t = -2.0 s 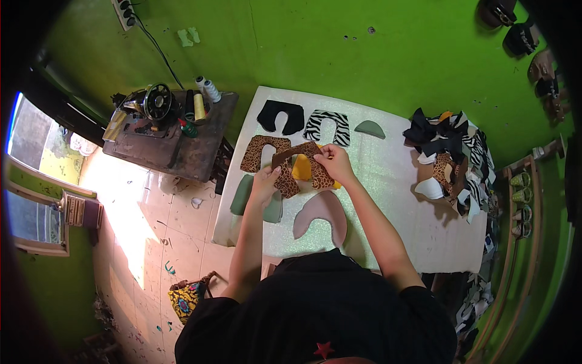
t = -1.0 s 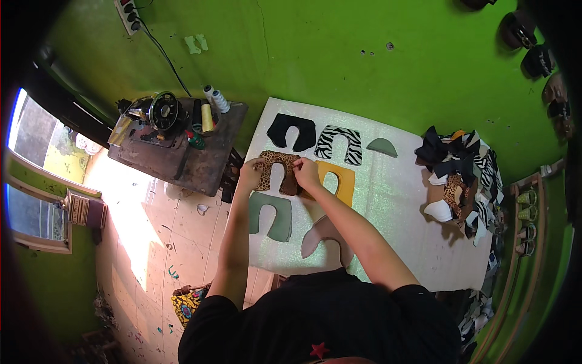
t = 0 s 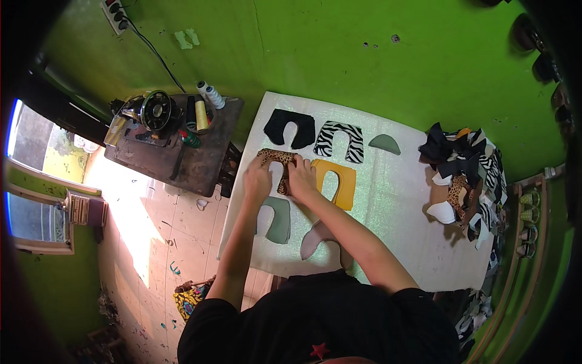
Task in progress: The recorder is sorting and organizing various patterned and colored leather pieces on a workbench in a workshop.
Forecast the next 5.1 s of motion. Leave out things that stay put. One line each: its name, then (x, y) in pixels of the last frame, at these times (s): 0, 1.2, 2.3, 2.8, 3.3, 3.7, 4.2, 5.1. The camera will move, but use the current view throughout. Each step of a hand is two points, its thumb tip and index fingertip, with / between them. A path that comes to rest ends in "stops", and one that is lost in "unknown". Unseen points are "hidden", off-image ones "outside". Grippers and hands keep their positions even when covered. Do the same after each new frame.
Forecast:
leopard-print U-shaped leather piece: (457, 191) (457, 191) (457, 191) (457, 185) (470, 196) (471, 202) (453, 231) (426, 215)
left hand: (270, 172)/(270, 159) (310, 201)/(310, 184) (441, 227)/(450, 210) (452, 209)/(455, 200) (475, 186)/(469, 191) (471, 181)/(469, 182) (471, 216)/(466, 225) (423, 200)/(429, 211)
right hand: (291, 180)/(293, 169) (349, 217)/(354, 205) (473, 216)/(478, 209) (461, 192)/(466, 182) (483, 193)/(479, 196) (481, 219)/(475, 221) (467, 222)/(466, 218) (425, 229)/(431, 212)

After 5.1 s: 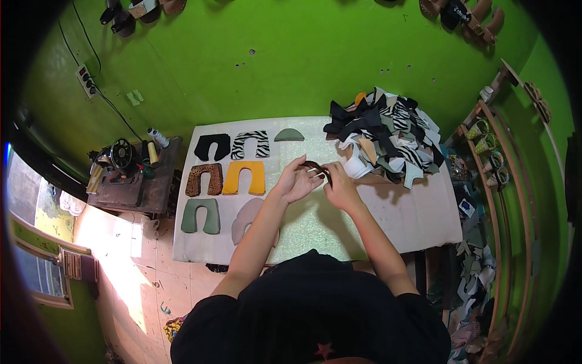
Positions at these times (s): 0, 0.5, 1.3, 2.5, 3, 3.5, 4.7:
leopard-print U-shaped leather piece: (317, 169) (315, 171) (307, 176) (302, 190) (280, 190) (248, 191) (207, 173)
left hand: (304, 156)/(316, 164) (293, 169)/(302, 168) (283, 174)/(299, 176) (297, 193)/(302, 195) (270, 195)/(277, 196) (236, 195)/(242, 193) (193, 181)/(191, 176)
right hand: (327, 184)/(325, 167) (316, 166)/(316, 166) (321, 175)/(326, 175) (310, 188)/(313, 188) (290, 186)/(295, 187) (258, 192)/(257, 187) (220, 177)/(222, 173)

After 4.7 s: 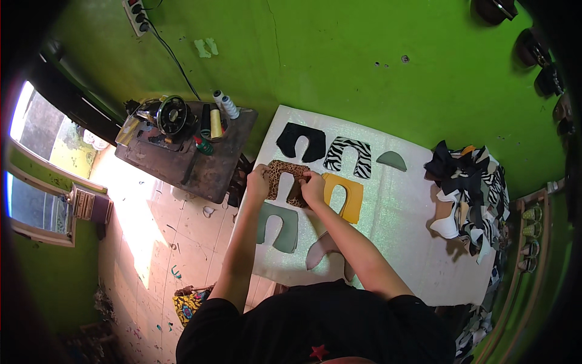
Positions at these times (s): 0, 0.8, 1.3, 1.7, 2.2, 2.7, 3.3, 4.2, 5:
leopard-print leather piece with brown backing: hidden hidden hidden hidden hidden hidden hidden (443, 234) (437, 216)
left hand: (267, 174)/(266, 167) (286, 186)/(288, 169) (282, 175)/(288, 166) (353, 222)/(360, 216) (413, 255)/(418, 250) (436, 245)/(438, 237) (454, 231)/(457, 222) (445, 209)/(441, 208) (445, 214)/(442, 206)
right hand: (302, 179)/(305, 174) (297, 193)/(299, 182) (310, 201)/(310, 189) (384, 238)/(384, 233) (431, 255)/(431, 251) (482, 240)/(481, 237) (466, 198)/(472, 187) (463, 234)/(463, 228) (472, 220)/(474, 213)

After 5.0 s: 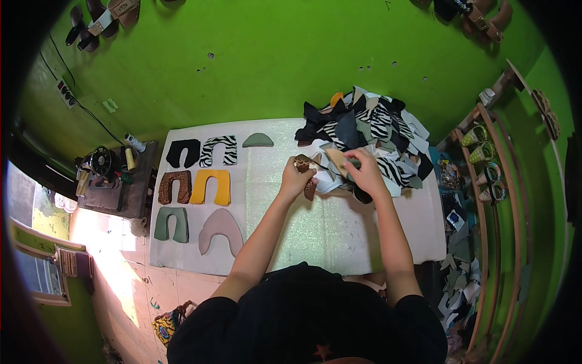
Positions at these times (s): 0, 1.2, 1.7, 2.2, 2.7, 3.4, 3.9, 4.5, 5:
leopard-print leather piece with brown backing: (306, 175) (276, 167) (295, 176) (315, 187) (312, 188) (313, 180) (307, 189) (307, 204) (308, 213)
leopard-print leather piece with brown backing: hidden hidden (324, 140) (324, 140) (372, 156) (308, 220) (296, 231) (292, 234) (307, 233)
black leather piece: (324, 124) (309, 125) (325, 115) (349, 116) hidden hidden hidden hidden hidden
left hand: (314, 169)/(308, 163) (279, 159)/(284, 159) (293, 148)/(307, 155) (312, 157)/(327, 163) (305, 166)/(313, 168) (301, 166)/(316, 171) (306, 194)/(310, 194) (304, 212)/(307, 217) (302, 225)/(312, 230)
right hand: (346, 163)/(348, 156) (309, 129)/(307, 127) (330, 114)/(333, 101) (359, 119)/(365, 118) (368, 167)/(365, 170) (313, 209)/(314, 201) (317, 208)/(328, 187) (318, 202)/(319, 196) (311, 213)/(308, 211)

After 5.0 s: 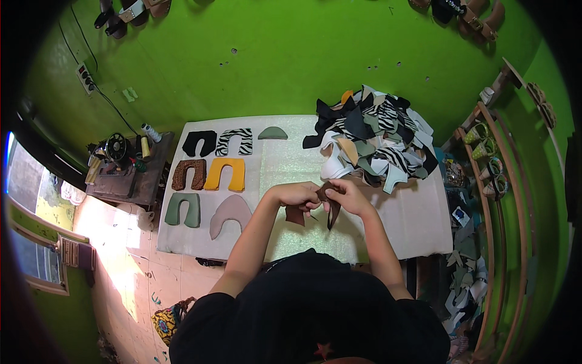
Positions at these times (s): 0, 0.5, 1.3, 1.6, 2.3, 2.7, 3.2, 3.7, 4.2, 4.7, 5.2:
leopard-print leather piece with brown backing: (322, 193) (301, 186) (228, 183) (221, 179) (224, 178) (217, 176) (191, 173) (195, 165) stops
leopard-print leather piece with brown backing: (324, 197) (293, 186) (200, 184) (190, 179) (198, 176) (199, 173) (182, 170) (186, 162) (184, 161) (185, 163) hidden
left hand: (316, 204)/(325, 210) (292, 192)/(299, 193) (209, 191)/(232, 191) (204, 185)/(227, 190) (209, 174)/(221, 182) (202, 187)/(211, 188) (179, 182)/(184, 179) (184, 174)/(182, 168) (187, 180)/(183, 171) (190, 185)/(189, 171) (223, 183)/(220, 170)
right hand: (324, 194)/(321, 192) (318, 179)/(320, 181) (247, 180)/(245, 177) (240, 175)/(235, 169) (244, 184)/(243, 182) (237, 171)/(237, 176) (206, 173)/(208, 169) (210, 168)/(213, 164) (201, 189)/(206, 176) (203, 193)/(204, 181) (224, 194)/(227, 183)

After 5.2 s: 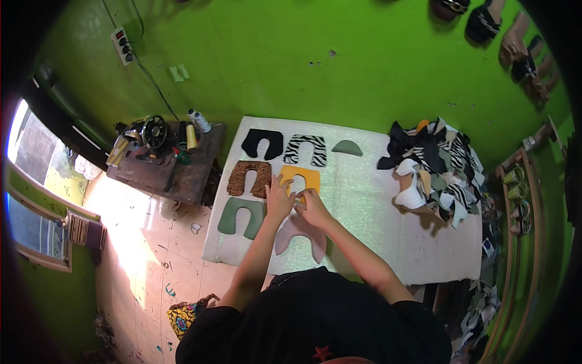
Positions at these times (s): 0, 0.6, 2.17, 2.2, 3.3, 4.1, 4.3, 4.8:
zebra-print leather pieces: (455, 147) (455, 147) (451, 177) (451, 177) (443, 171) (411, 203) (402, 219) (373, 229)
left hand: (293, 195)/(291, 180) (402, 207)/(404, 199) (444, 169)/(439, 169) (444, 169)/(439, 171) (447, 157)/(443, 160) (420, 194)/(421, 198) (411, 207)/(408, 220) (374, 215)/(369, 230)
right hand: (296, 208)/(299, 196) (424, 191)/(426, 187) (457, 197)/(457, 179) (455, 199)/(456, 180) (465, 184)/(455, 184) (423, 205)/(426, 194) (414, 211)/(417, 194) (386, 225)/(385, 220)

